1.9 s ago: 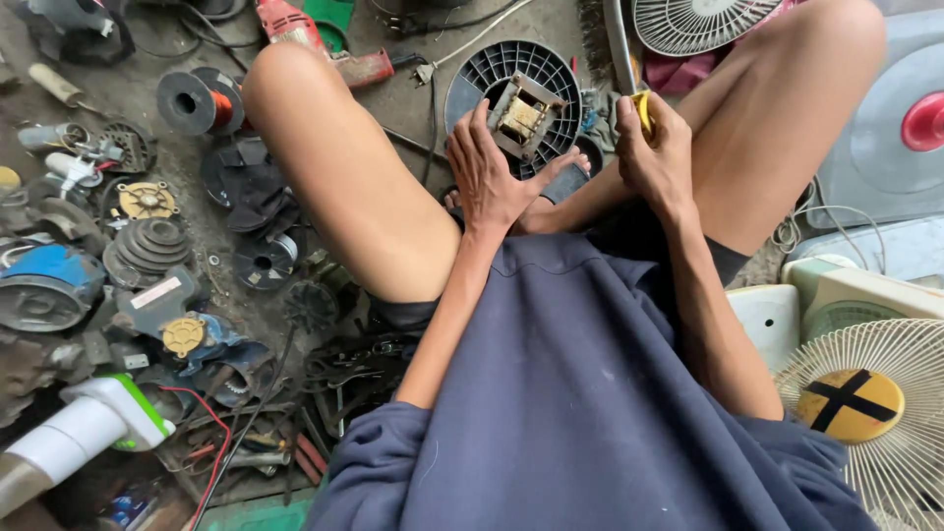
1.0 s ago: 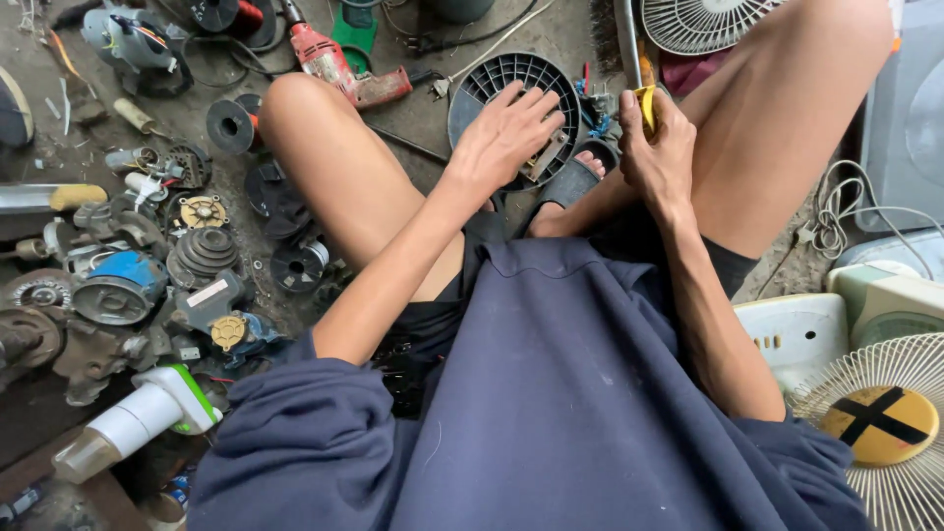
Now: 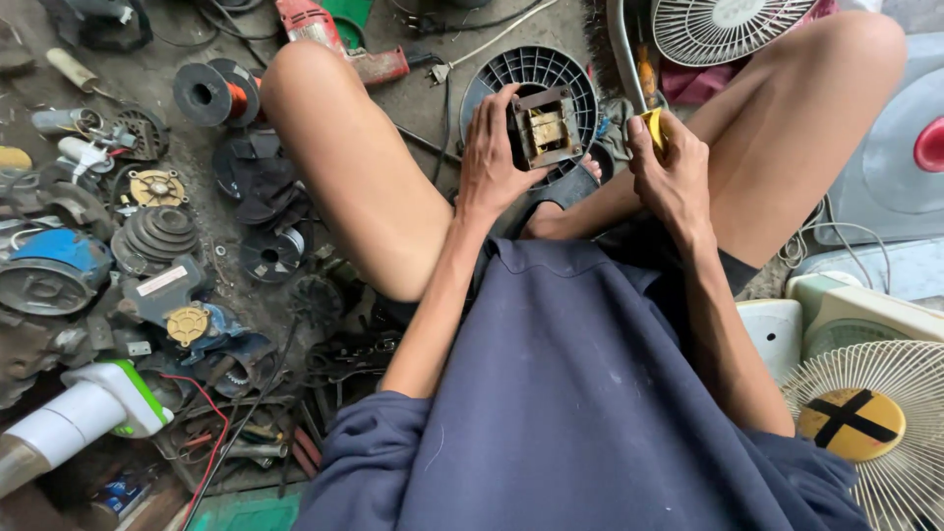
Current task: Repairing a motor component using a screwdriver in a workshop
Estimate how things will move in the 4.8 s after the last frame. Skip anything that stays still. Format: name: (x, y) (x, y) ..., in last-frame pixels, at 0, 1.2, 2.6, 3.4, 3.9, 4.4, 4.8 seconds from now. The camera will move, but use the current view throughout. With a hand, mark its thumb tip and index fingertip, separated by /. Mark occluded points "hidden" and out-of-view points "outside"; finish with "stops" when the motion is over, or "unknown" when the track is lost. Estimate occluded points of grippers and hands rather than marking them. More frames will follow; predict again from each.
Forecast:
wire brush with yellow handle: (631, 86) (552, 89) (546, 84) (520, 87) (544, 114) (567, 114) (548, 101)
left hand: (552, 164)/(516, 86) (578, 160)/(527, 113) (578, 146)/(519, 115) (573, 143)/(518, 122) (575, 139)/(518, 109) stops
right hand: (635, 123)/(633, 145) (560, 121)/(585, 135) (552, 114)/(579, 134) (543, 121)/(573, 127) (556, 142)/(586, 150) (588, 155)/(615, 166) (561, 138)/(587, 132)

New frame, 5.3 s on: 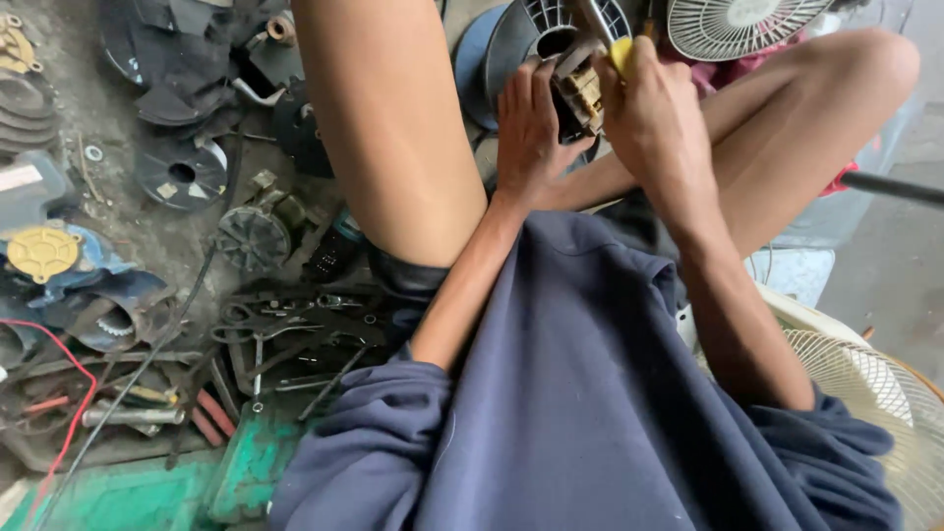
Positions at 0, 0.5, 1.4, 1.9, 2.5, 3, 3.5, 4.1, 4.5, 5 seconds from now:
square metal motor stator: (581, 91) (582, 99) (569, 100) (574, 104) (566, 101) (561, 136) (559, 121) (545, 126) (544, 118) (550, 117)
wire brush with yellow handle: (603, 30) (606, 105) (595, 44) (602, 119) (634, 94) (605, 124) (594, 121) (586, 132) (570, 91) (577, 94)
left hand: (590, 133)/(548, 65) (589, 136)/(548, 68) (584, 135)/(539, 70) (579, 142)/(540, 70) (581, 123)/(536, 77) (596, 161)/(547, 107) (581, 158)/(528, 90) (559, 160)/(522, 83) (558, 155)/(518, 82) (569, 154)/(527, 81)
right hand: (603, 78)/(627, 87) (613, 138)/(628, 136) (591, 83)/(617, 94) (609, 161)/(629, 166) (637, 141)/(653, 169) (608, 183)/(614, 195) (598, 177)/(612, 191) (588, 185)/(609, 196) (579, 156)/(603, 162) (581, 153)/(600, 151)

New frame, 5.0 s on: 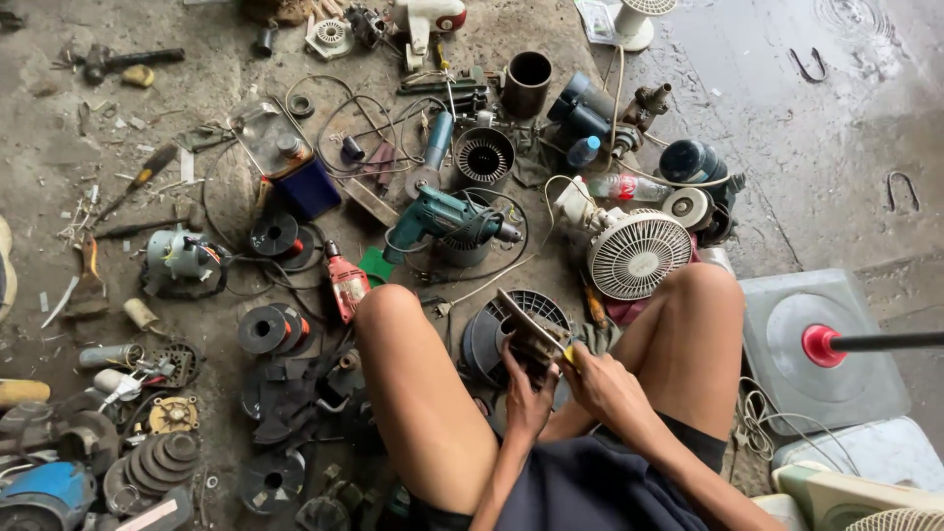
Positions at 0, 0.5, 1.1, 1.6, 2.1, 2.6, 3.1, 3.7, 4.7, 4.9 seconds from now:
square metal motor stator: (534, 351) (530, 348) (541, 335) (539, 329) (533, 324) (533, 321) (536, 322) (534, 322) (529, 319) (527, 316)
wire brush with yellow handle: (543, 332) (516, 303) (562, 318) (542, 304) (516, 276) (533, 298) (542, 316) (527, 296) (538, 305) (538, 302)
left hand: (557, 369)/(511, 336) (561, 359)/(516, 324) (562, 349)/(514, 320) (559, 344)/(511, 318) (556, 340)/(508, 312) (554, 342)/(506, 317) (556, 343)/(503, 317) (556, 344)/(505, 318) (549, 334)/(503, 316) (551, 334)/(502, 314)
right hand: (565, 365)/(578, 358) (542, 338)/(554, 334) (582, 349)/(599, 342) (560, 337)/(578, 330) (529, 300)/(551, 296) (555, 325)/(578, 325) (561, 343)/(578, 338) (550, 322)/(570, 319) (563, 331)/(577, 329) (565, 329)/(583, 328)

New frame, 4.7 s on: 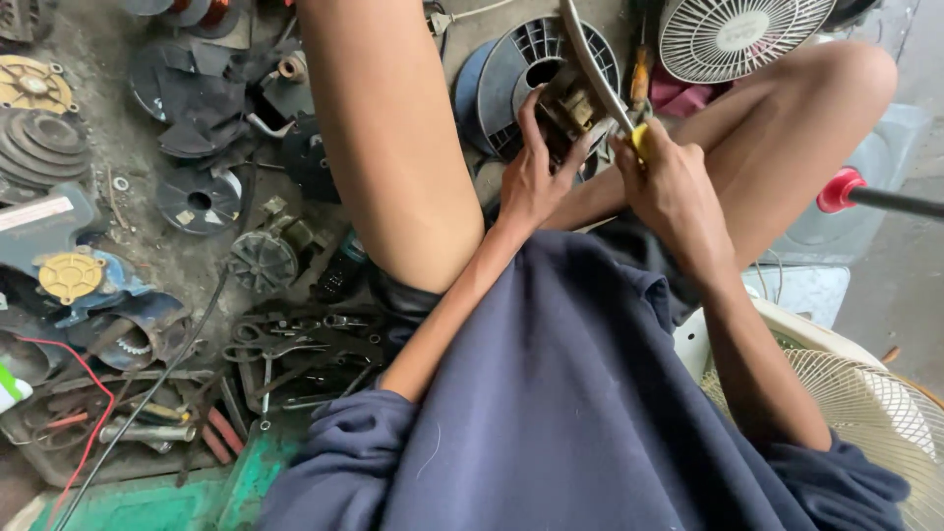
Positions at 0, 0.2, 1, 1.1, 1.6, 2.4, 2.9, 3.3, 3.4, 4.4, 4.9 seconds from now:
square metal motor stator: (571, 109) (571, 103) (566, 110) (564, 115) (571, 120) (545, 123) (562, 117) (568, 122) (578, 119) (563, 124) (556, 139)
wire brush with yellow handle: (608, 91) (610, 86) (584, 56) (585, 77) (597, 103) (564, 80) (586, 68) (596, 103) (599, 108) (600, 107) (587, 114)
left hand: (588, 140)/(536, 89) (591, 142)/(537, 87) (588, 148)/(533, 87) (586, 148)/(530, 88) (587, 156)/(535, 95) (568, 154)/(519, 92) (578, 156)/(529, 93) (585, 150)/(537, 85) (589, 151)/(542, 86) (576, 153)/(530, 94) (574, 170)/(527, 105)
right hand: (622, 143)/(640, 148) (627, 142)/(651, 151) (588, 101)/(619, 103) (607, 129)/(637, 136) (613, 152)/(639, 107) (575, 118)/(595, 106) (597, 124)/(616, 102) (616, 153)/(639, 153) (607, 147)/(622, 139) (603, 146)/(634, 163) (593, 166)/(613, 161)

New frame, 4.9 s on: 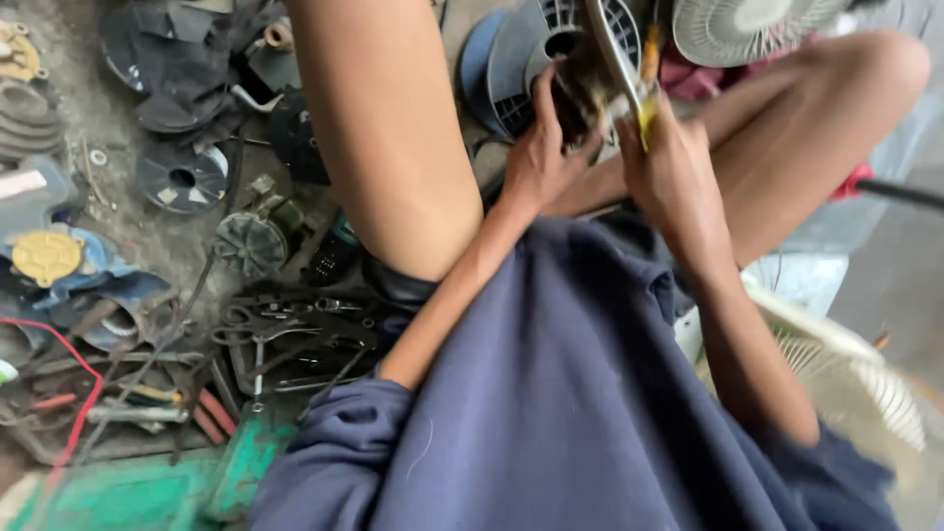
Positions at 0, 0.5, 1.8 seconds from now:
square metal motor stator: (584, 97) (650, 88) (650, 88)
wire brush with yellow handle: (619, 68) (623, 18) (614, 10)
left hand: (603, 132)/(552, 61) (483, 271)/(489, 237) (624, 145)/(583, 65)
right hand: (625, 126)/(647, 119) (634, 95)/(659, 83) (625, 80)/(637, 84)

